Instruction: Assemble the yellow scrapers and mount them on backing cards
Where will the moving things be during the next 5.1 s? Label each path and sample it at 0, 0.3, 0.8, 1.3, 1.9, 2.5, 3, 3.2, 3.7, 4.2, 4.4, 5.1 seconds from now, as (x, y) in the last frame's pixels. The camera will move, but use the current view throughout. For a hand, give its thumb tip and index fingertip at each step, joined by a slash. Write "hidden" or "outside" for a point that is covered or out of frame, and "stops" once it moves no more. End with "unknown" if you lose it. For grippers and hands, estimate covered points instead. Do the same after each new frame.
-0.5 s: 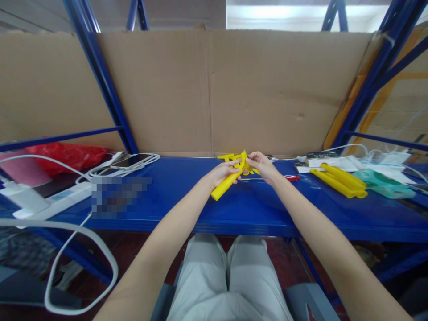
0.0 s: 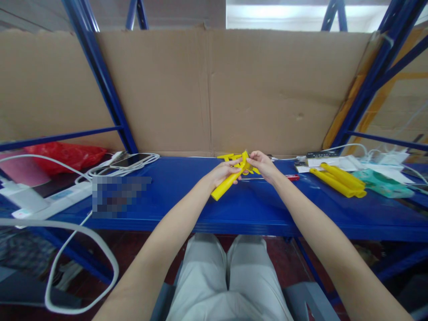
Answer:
yellow plastic scraper: (231, 179) (231, 179) (231, 178) (230, 178) (230, 177) (214, 161) (209, 169) (213, 173) (215, 174) (217, 176) stops
red-handled screwdriver: (278, 178) (278, 178) (278, 178) (278, 178) (278, 178) (278, 178) (278, 178) (273, 178) (270, 177) (269, 162) stops
left hand: (241, 171)/(244, 158) (241, 171)/(245, 158) (240, 168)/(243, 155) (240, 168)/(243, 156) (240, 168)/(243, 155) (219, 152)/(217, 140) (214, 161)/(214, 150) (218, 163)/(218, 154) (222, 164)/(223, 155) (225, 167)/(227, 156) stops
right hand: (245, 160)/(251, 158) (245, 159)/(251, 158) (244, 156)/(250, 155) (242, 158)/(247, 158) (245, 155)/(248, 155) (271, 163)/(273, 164) (275, 179)/(276, 176) (276, 181)/(277, 177) (273, 180)/(274, 179) (271, 170)/(271, 169) stops

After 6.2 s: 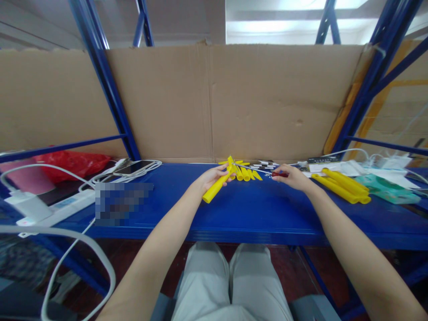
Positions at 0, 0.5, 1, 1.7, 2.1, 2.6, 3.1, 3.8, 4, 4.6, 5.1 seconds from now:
red-handled screwdriver: (269, 172) (268, 174) (264, 176) (260, 179) (261, 177) stops
right hand: (271, 176)/(272, 175) (271, 178)/(271, 179) (265, 182)/(273, 180) (261, 185)/(268, 182) (263, 181)/(267, 183) (263, 181)/(267, 181) stops

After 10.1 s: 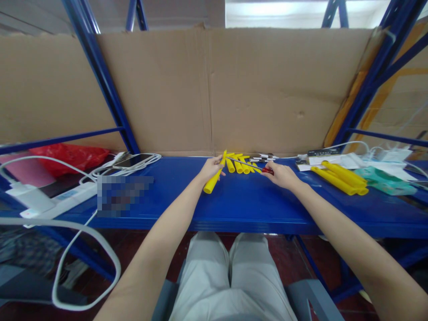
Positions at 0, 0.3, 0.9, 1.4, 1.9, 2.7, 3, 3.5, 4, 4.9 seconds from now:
yellow plastic scraper: (216, 176) (216, 176) (215, 177) (214, 174) (212, 173) (213, 174) (213, 174) (227, 179) (238, 175) (237, 177)
red-handled screwdriver: (259, 169) (259, 169) (259, 169) (258, 170) (259, 178) (265, 177) stops
left hand: (223, 166)/(223, 152) (224, 165)/(223, 151) (223, 165)/(225, 152) (219, 163)/(218, 152) (216, 162)/(216, 152) (217, 163)/(220, 153) (217, 164)/(220, 153) (232, 170)/(235, 162) (243, 168)/(241, 159) (205, 146)/(210, 141)
right hand: (262, 172)/(265, 171) (262, 171)/(264, 170) (262, 171)/(263, 171) (262, 173)/(262, 172) (264, 177)/(264, 179) (274, 169)/(273, 167) (274, 168)/(272, 168) (274, 171)/(272, 171) (273, 170)/(272, 172) (283, 150)/(280, 150)

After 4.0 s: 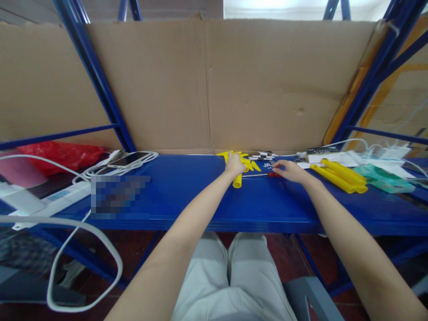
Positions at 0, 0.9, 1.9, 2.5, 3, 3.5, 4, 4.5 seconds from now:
yellow plastic scraper: (237, 174) (236, 176) (236, 176) (236, 176) (236, 176) (236, 177) (223, 169) (204, 163)
black and white backing card: hidden (270, 154) (266, 154) (265, 134) (265, 138) (247, 150) (247, 145) (239, 154)
left hand: (242, 166)/(240, 157) (203, 144)/(208, 139) (216, 155)/(224, 152) (214, 153)/(221, 149) (229, 167)/(229, 162) (237, 173)/(237, 165) (227, 164)/(226, 158) (208, 156)/(203, 148)
right hand: (273, 169)/(271, 170) (282, 149)/(280, 148) (268, 155)/(274, 154) (270, 138)/(278, 135) (272, 142)/(277, 141) (255, 153)/(256, 153) (255, 151)/(256, 152) (253, 152)/(254, 157)

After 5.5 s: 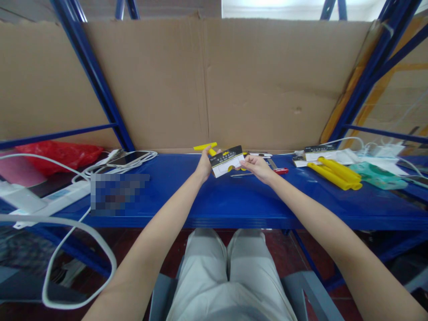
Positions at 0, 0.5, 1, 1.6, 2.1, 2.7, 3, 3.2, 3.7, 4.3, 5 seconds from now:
yellow plastic scraper: (212, 153) (222, 157) (233, 164) (241, 171) (241, 169) (251, 173) (250, 174) (250, 174) (247, 175) (245, 180) (363, 122)
black and white backing card: (227, 160) (229, 157) (231, 154) (233, 154) (233, 152) (235, 155) (233, 157) (233, 157) (231, 158) (223, 163) (355, 92)
left hand: (220, 146)/(218, 146) (224, 156)/(220, 146) (218, 149)/(220, 143) (224, 149)/(214, 144) (223, 150)/(216, 141) (228, 160)/(223, 156) (228, 162)/(225, 156) (227, 163)/(226, 157) (224, 162)/(220, 159) (217, 159)/(210, 152) (207, 154)/(204, 148)
right hand: (240, 162)/(244, 164) (241, 158)/(246, 162) (243, 156)/(247, 160) (244, 153)/(249, 158) (245, 153)/(249, 158) (246, 151)/(250, 156) (245, 152)/(248, 156) (244, 153)/(248, 156) (241, 157)/(245, 158) (228, 172)/(225, 165) (345, 111)/(342, 113)

